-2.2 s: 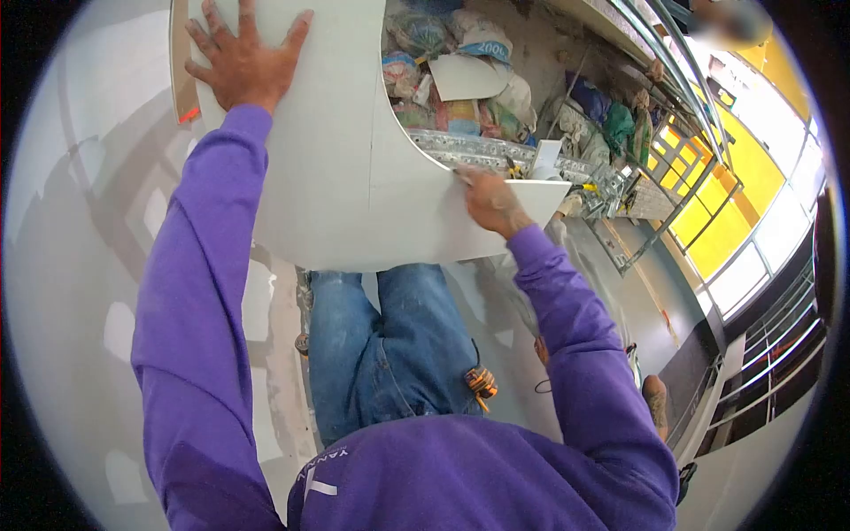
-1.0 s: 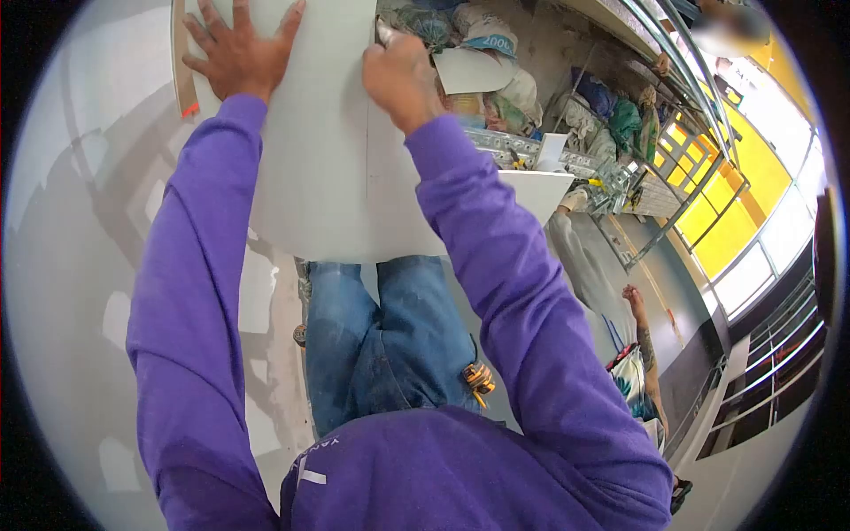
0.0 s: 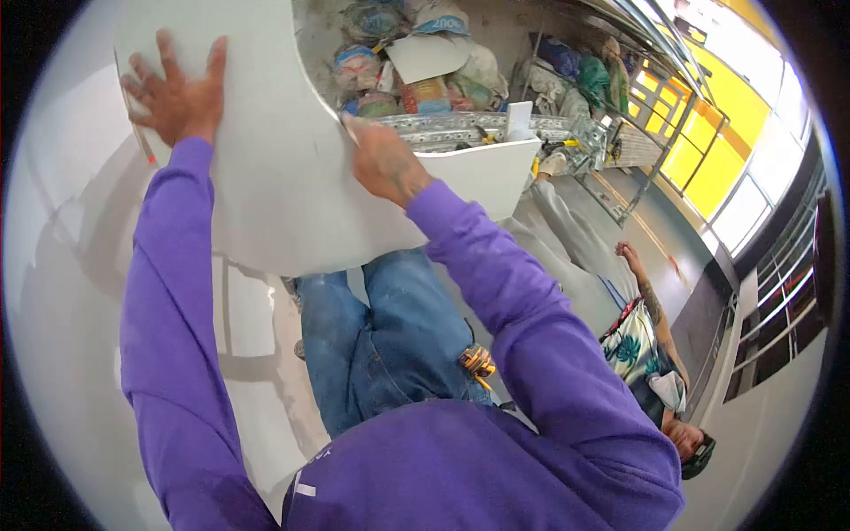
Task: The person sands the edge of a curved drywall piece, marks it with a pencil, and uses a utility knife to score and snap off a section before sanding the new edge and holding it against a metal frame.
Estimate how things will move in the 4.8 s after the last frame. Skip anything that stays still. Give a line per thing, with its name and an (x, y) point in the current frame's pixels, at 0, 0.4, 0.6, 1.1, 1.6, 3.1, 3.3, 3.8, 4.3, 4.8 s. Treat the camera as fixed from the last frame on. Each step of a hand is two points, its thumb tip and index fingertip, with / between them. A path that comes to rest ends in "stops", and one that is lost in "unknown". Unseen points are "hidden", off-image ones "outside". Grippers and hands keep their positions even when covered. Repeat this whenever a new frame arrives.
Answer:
folded piece of sandpaper: (349, 125) (415, 152) (306, 53) (433, 152) (360, 133) (340, 22) (463, 100) (353, 148) (405, 151) (442, 184)
right hand: (363, 150)/(350, 130) (426, 165)/(413, 153) (304, 84)/(305, 69) (446, 171)/(428, 150) (368, 154)/(358, 133) (326, 50)/(340, 7) (470, 126)/(469, 89) (348, 167)/(362, 133) (391, 162)/(413, 137) (444, 194)/(442, 174)

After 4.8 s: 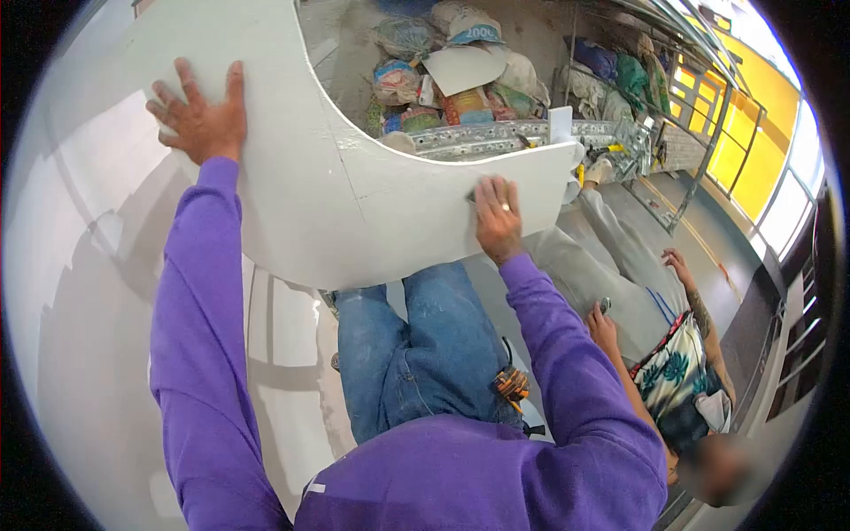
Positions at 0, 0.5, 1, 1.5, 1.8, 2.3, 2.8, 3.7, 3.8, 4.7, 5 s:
folded piece of sandpaper: (478, 195) (397, 166) (356, 135) (317, 113) (318, 107) (297, 72) (299, 72) (512, 196) (515, 192) (404, 157) (456, 171)
right hand: (481, 206)/(478, 184) (406, 183)/(396, 163) (364, 152)/(357, 125) (329, 130)/(323, 100) (328, 122)/(324, 94) (303, 91)/(303, 58) (306, 91)/(305, 59) (514, 212)/(515, 187) (514, 208)/(515, 182) (414, 174)/(407, 150) (463, 185)/(458, 162)

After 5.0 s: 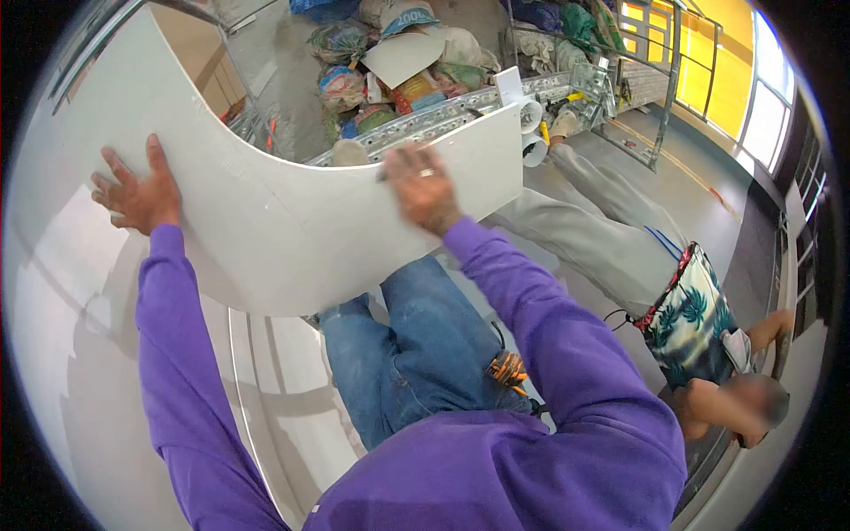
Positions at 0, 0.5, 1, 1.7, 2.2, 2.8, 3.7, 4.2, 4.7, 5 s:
curved white drywall piece: (276, 228) (249, 234) (258, 232) (277, 228) (279, 221) (209, 237) (210, 235) (171, 207) (152, 195) (147, 177)
folded piece of sandpaper: (389, 170) (263, 196) (284, 214) (543, 164) (537, 180) (480, 179) (477, 177) (459, 142) (479, 164) (398, 219)
left hand: (156, 135)/(105, 149) (154, 137)/(102, 149) (155, 139)/(101, 153) (154, 138)/(104, 151) (152, 138)/(107, 148) (82, 118)/(51, 129) (146, 280)/(164, 281) (117, 263)/(134, 269) (126, 271)/(112, 316) (138, 243)/(131, 235)
right hand: (401, 182)/(389, 160) (276, 211)/(256, 197) (309, 225)/(286, 220) (552, 156)/(546, 155) (539, 163)/(530, 163) (482, 177)/(472, 182) (483, 169)/(469, 168) (468, 134)/(456, 134) (499, 153)/(486, 155) (412, 210)/(405, 197)

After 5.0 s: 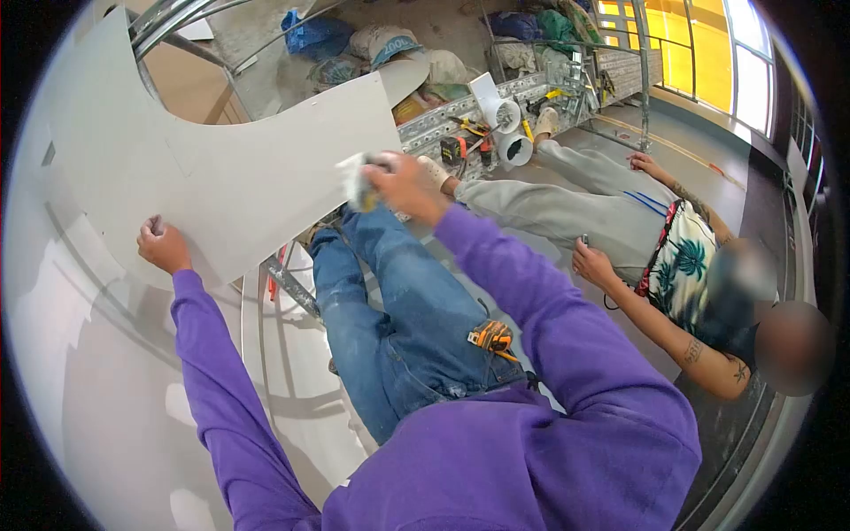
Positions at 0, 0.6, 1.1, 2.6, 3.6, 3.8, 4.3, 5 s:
curved white drywall piece: (170, 173) (174, 174) (198, 163) (190, 189) stops
folded piece of sandpaper: (359, 181) (201, 200) (197, 190) (197, 207) stops
yellow pencil: (506, 354) (503, 352) (500, 350) (202, 153) (177, 127) (179, 152) (180, 147) (161, 110)
left hand: (159, 224)/(154, 219) (197, 200)/(186, 200) (206, 192)/(189, 195) (207, 206)/(189, 213) (209, 210)/(188, 212) (212, 208)/(190, 211) (207, 209)/(188, 212) (204, 210)/(186, 213)
right hand: (366, 169)/(365, 166) (258, 192)/(261, 186) (512, 363)/(523, 357) (181, 178)/(176, 171) (165, 154)/(165, 151) (170, 170)/(168, 167) (170, 166)/(168, 163) (153, 141)/(152, 137)

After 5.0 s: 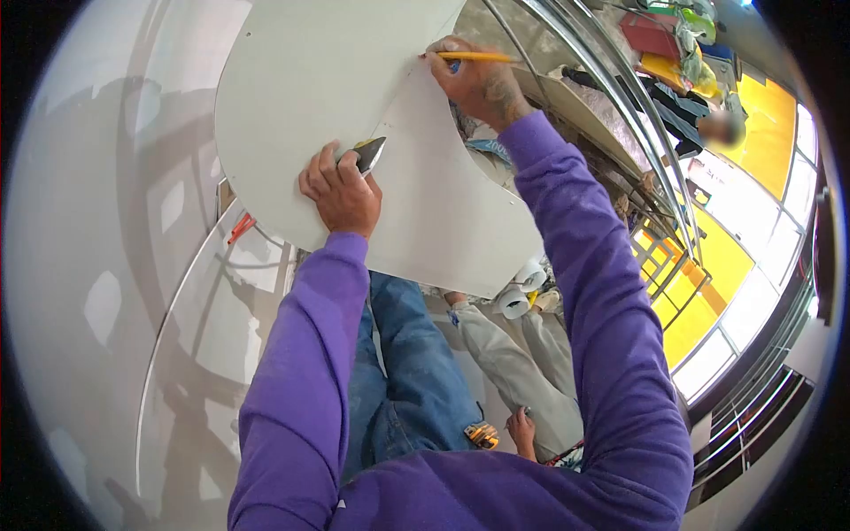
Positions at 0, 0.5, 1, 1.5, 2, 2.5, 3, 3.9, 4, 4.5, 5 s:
curved white drywall piece: (380, 129) (380, 129) (379, 129) (381, 129) (368, 133) (365, 140) (375, 136) stops
folded piece of sandpaper: (369, 154) (369, 155) (367, 155) (362, 159) (354, 172) (360, 166) (366, 154) stops
yellow pencil: (470, 56) (468, 62) (473, 47) (509, 20) (402, 176) (423, 147) (438, 175) (418, 166) (465, 186) (503, 214) (520, 204)
left hand: (358, 165)/(353, 152) (357, 166)/(352, 153) (357, 166)/(351, 154) (357, 164)/(347, 156) (360, 169)/(344, 169) (363, 167)/(349, 166) (358, 163)/(351, 156) (360, 164)/(353, 153) stops
right hand: (429, 61)/(430, 54) (428, 60)/(430, 60) (445, 30)/(448, 34) (464, 22)/(463, 21) (375, 162)/(381, 159) (386, 136)/(387, 130) (411, 154)/(407, 143) (401, 150)/(399, 136) (440, 171)/(442, 158) (474, 192)/(478, 178) (502, 189)/(505, 181)

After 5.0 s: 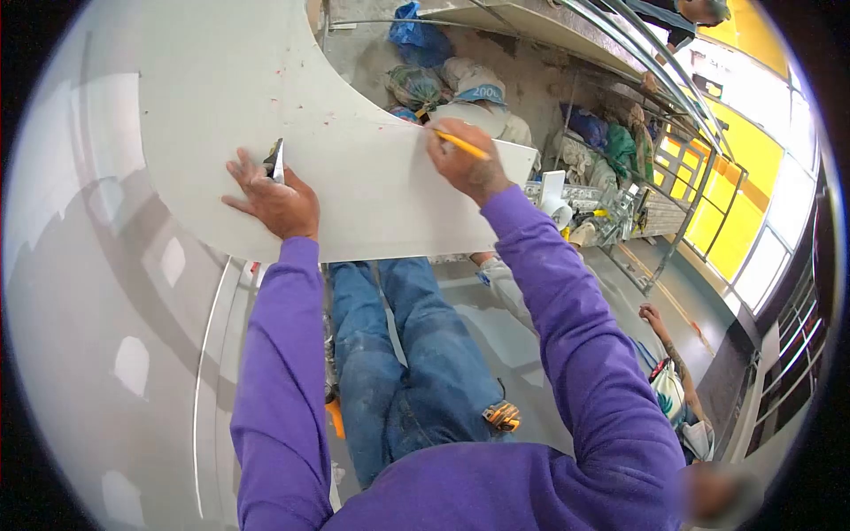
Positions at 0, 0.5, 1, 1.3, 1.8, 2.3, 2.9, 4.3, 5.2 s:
curved white drywall piece: (282, 138) (282, 133) (284, 132) (283, 132) (284, 133) (273, 118) (276, 113) (278, 114) (265, 130)
folded piece of sandpaper: (275, 161) (272, 166) (288, 40) (305, 155) (304, 142) (275, 108) (275, 109) (281, 112) (268, 125)
yellow pencil: (458, 143) (565, 203) (566, 215) (564, 214) (565, 214) (564, 221) (545, 418) (523, 447) (525, 482)
left hand: (280, 162)/(266, 161) (275, 166)/(255, 158) (297, 58)/(278, 22) (312, 172)/(289, 139) (300, 174)/(285, 144) (284, 146)/(252, 126) (276, 131)/(255, 116) (279, 137)/(257, 126) (286, 139)/(272, 132)
right hand: (431, 135)/(431, 125) (546, 178)/(526, 176) (540, 184)/(519, 181) (538, 184)/(518, 180) (539, 185)/(519, 180) (537, 191)/(526, 187) (555, 441)/(543, 450) (525, 439)/(522, 433) (478, 276)/(472, 254)

